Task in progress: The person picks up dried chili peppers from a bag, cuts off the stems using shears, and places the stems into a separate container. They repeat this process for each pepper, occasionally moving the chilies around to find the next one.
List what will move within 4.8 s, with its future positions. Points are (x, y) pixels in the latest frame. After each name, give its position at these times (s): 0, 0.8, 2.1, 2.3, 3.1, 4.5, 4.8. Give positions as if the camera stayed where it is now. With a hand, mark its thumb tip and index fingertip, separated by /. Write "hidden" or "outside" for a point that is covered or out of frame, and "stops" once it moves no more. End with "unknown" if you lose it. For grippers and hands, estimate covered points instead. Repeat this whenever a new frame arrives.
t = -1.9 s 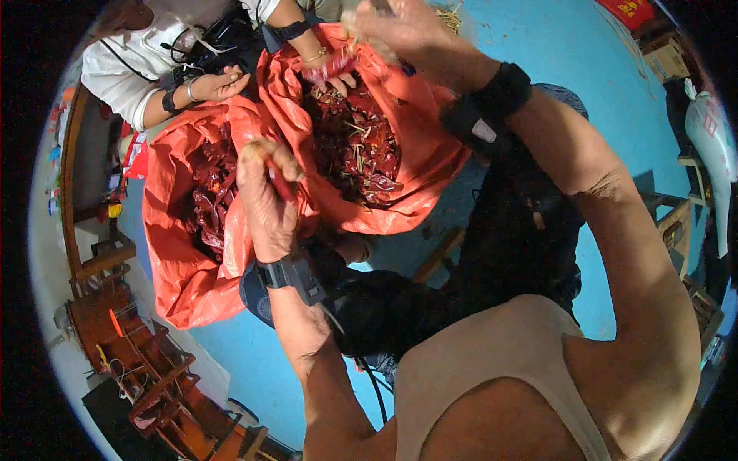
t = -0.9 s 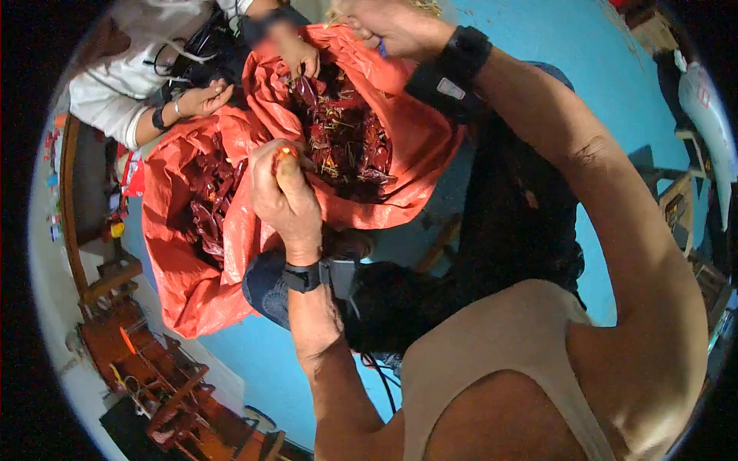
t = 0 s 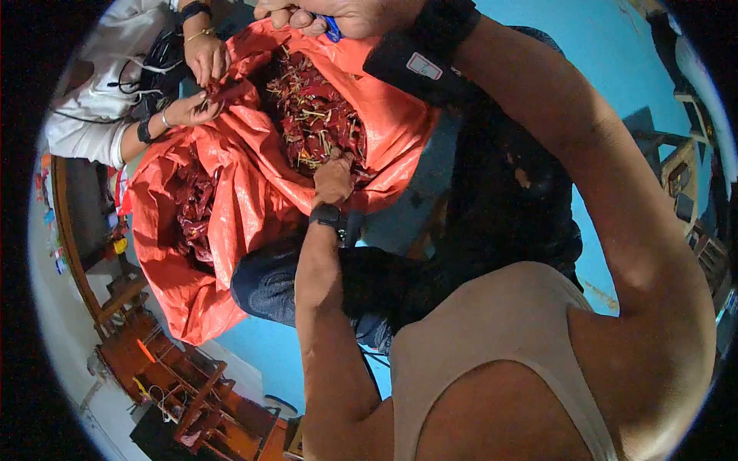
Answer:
blue-handled shears: (327, 25) (275, 99) (290, 108) (289, 118) (295, 132) (321, 59) (339, 41)
dried red chili pepper: hidden (264, 114) (269, 137) (277, 147) hidden hidden hidden
left hand: (351, 175)/(348, 161) (262, 132)/(268, 130) (257, 141)/(269, 144) (293, 153)/(268, 125) (309, 162)/(305, 157) (349, 141)/(337, 139) (329, 128)/(330, 130)
right hand: outside/(270, 14) (275, 127)/(293, 115) (285, 132)/(304, 127) (290, 137)/(309, 126) (294, 166)/(333, 152) (279, 47)/(258, 43) (272, 15)/(267, 31)

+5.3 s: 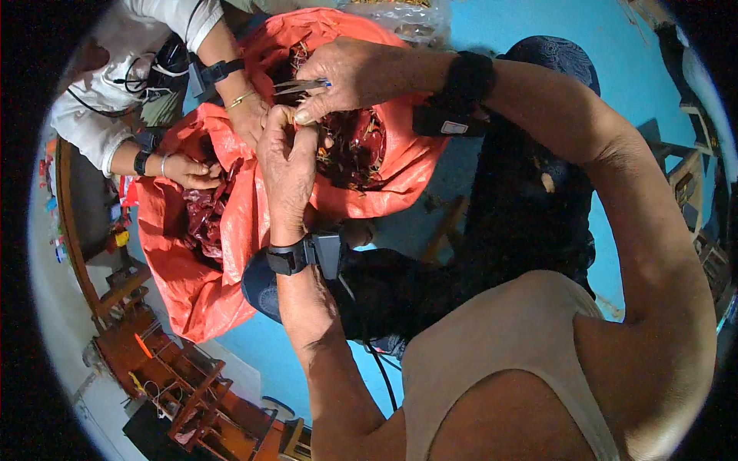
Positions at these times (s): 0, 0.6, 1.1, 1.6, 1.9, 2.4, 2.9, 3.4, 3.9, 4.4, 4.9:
blue-handled shears: (307, 85) (313, 106) (304, 85) (304, 105) (305, 100) (310, 100) (317, 109) (316, 109) (315, 110) (314, 110) (294, 100)
dried red chili pepper: (291, 127) (308, 138) (272, 124) (261, 132) (263, 132) (277, 130) (288, 132) (275, 127) (269, 119) (268, 112) (266, 114)
left hand: (307, 123)/(312, 122) (324, 131)/(314, 135) (283, 124)/(286, 118) (271, 132)/(270, 123) (272, 126)/(271, 121) (288, 125)/(283, 121) (298, 130)/(296, 127) (280, 124)/(280, 121) (272, 117)/(285, 113) (273, 117)/(270, 109) (271, 111)/(285, 111)
right hand: (304, 118)/(326, 97) (307, 125)/(329, 111) (311, 111)/(317, 91) (311, 128)/(322, 92) (312, 119)/(329, 88) (320, 117)/(326, 91) (327, 123)/(331, 105) (304, 135)/(318, 119) (293, 121)/(304, 110) (286, 99)/(313, 130) (306, 110)/(332, 99)

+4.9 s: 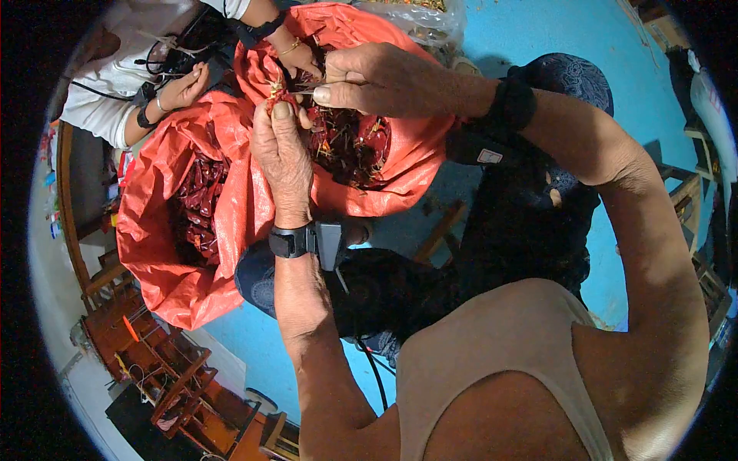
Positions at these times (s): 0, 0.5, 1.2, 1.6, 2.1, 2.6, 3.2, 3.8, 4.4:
blue-handled shears: (309, 92) (318, 99) (332, 109) (326, 90) (320, 70) (314, 51) (318, 35) (321, 21) (311, 76)
dried red chili pepper: (278, 104) (301, 107) (284, 106) (291, 101) hidden hidden hidden hidden hidden
dried red chili pepper: hidden hidden hidden hidden hidden hidden (351, 120) (324, 83) (323, 107)
left hand: (283, 101)/(297, 103) (304, 105)/(317, 105) (281, 105)/(303, 107) (292, 102)/(303, 108) (214, 149)/(229, 146) (255, 134)/(249, 124) (363, 125)/(356, 121) (312, 94)/(308, 90) (318, 95)/(339, 101)
right hand: (321, 104)/(347, 95) (324, 110)/(348, 103) (307, 88)/(328, 124) (303, 82)/(321, 110) (319, 61)/(335, 72) (297, 30)/(311, 61) outside (313, 46)/(336, 36) (304, 91)/(320, 76)

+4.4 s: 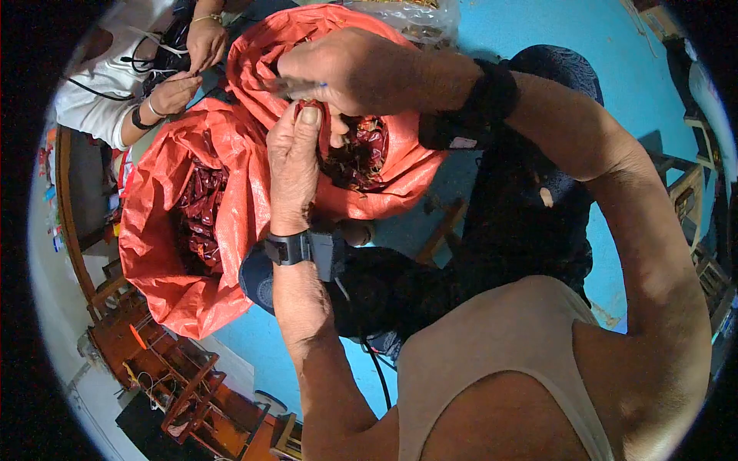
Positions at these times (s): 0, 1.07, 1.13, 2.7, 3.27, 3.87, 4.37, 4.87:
blue-handled shears: (302, 85) (295, 65) (305, 56) hidden (298, 38) (296, 72) (365, 25) (281, 99)
dried red chili pepper: (316, 115) (304, 119) (313, 134) hidden hidden hidden hidden hidden
dried red chili pepper: hidden hidden hidden hidden (297, 107) (306, 116) (300, 138) (246, 139)
left hand: (310, 104)/(332, 108) (291, 100)/(309, 118) (303, 109)/(318, 131) (379, 148)/(363, 137) (312, 109)/(309, 93) (305, 108)/(329, 115) (310, 131)/(308, 113) (243, 149)/(249, 116)
right hand: (296, 102)/(311, 84) (287, 72)/(297, 66) (295, 59)/(305, 52) outside (295, 66)/(302, 53) (284, 92)/(293, 77) outside/(327, 5) (291, 119)/(291, 103)

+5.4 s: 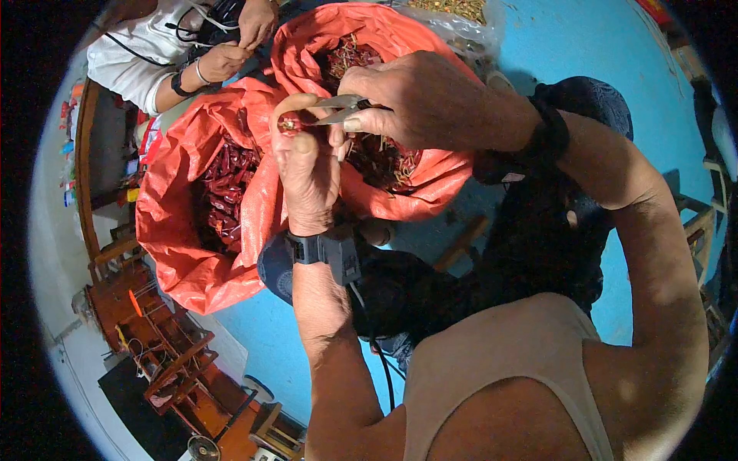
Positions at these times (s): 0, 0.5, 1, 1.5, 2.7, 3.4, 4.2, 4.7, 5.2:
blue-handled shears: (344, 107) (351, 105) (366, 114) (368, 124) (388, 66) (338, 130) (374, 138) (377, 40) (389, 48)
dried red chili pepper: (294, 123) (314, 120) (336, 124) (348, 133) (309, 150) (317, 138) (318, 146) (272, 143) hidden
left hand: (287, 136)/(297, 93) (332, 118)/(315, 78) (349, 129)/(334, 92) (359, 135)/(352, 99) (293, 148)/(304, 138) (305, 146)/(309, 123) (301, 139)/(321, 121) (249, 142)/(262, 129) (337, 131)/(331, 117)
right hand: (351, 131)/(370, 104) (369, 122)/(379, 102) (387, 128)/(390, 110) (399, 132)/(387, 117) (339, 51)/(342, 79) (354, 152)/(355, 120) (367, 148)/(338, 157) (374, 49)/(385, 34) (394, 59)/(410, 42)

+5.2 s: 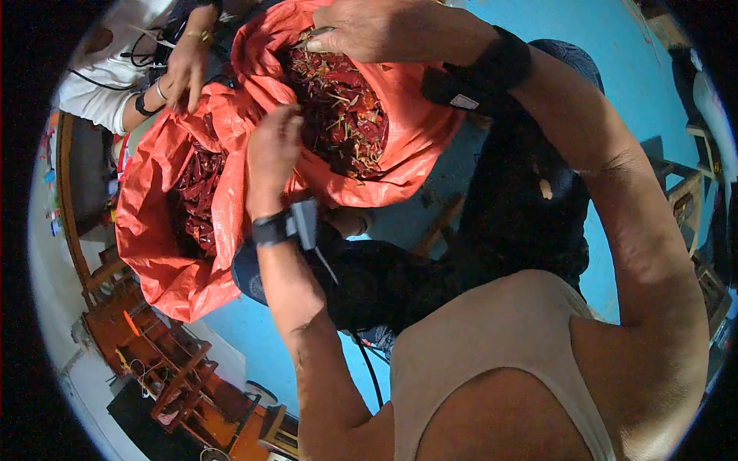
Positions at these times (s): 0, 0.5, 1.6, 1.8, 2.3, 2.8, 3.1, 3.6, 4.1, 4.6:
blue-handled shears: (323, 31) (334, 34) outside outside outside (289, 78) (284, 71) outside (354, 6) outside
dried red chili pepper: hidden hidden (313, 91) (290, 96) (268, 84) (296, 107) (292, 105) (241, 100) hidden hidden
left hand: (294, 123)/(287, 110) (345, 137)/(340, 120) (318, 93)/(315, 96) (294, 96)/(293, 102) (269, 86)/(270, 71) (307, 99)/(316, 88) (296, 98)/(305, 100) (244, 97)/(249, 92) (333, 126)/(328, 124) (341, 130)/(330, 126)
right hand: (329, 41)/(344, 22) (350, 45)/(345, 32) (346, 10)/outside outside outside (291, 99)/(304, 76) (273, 96)/(294, 90) outside outside outside

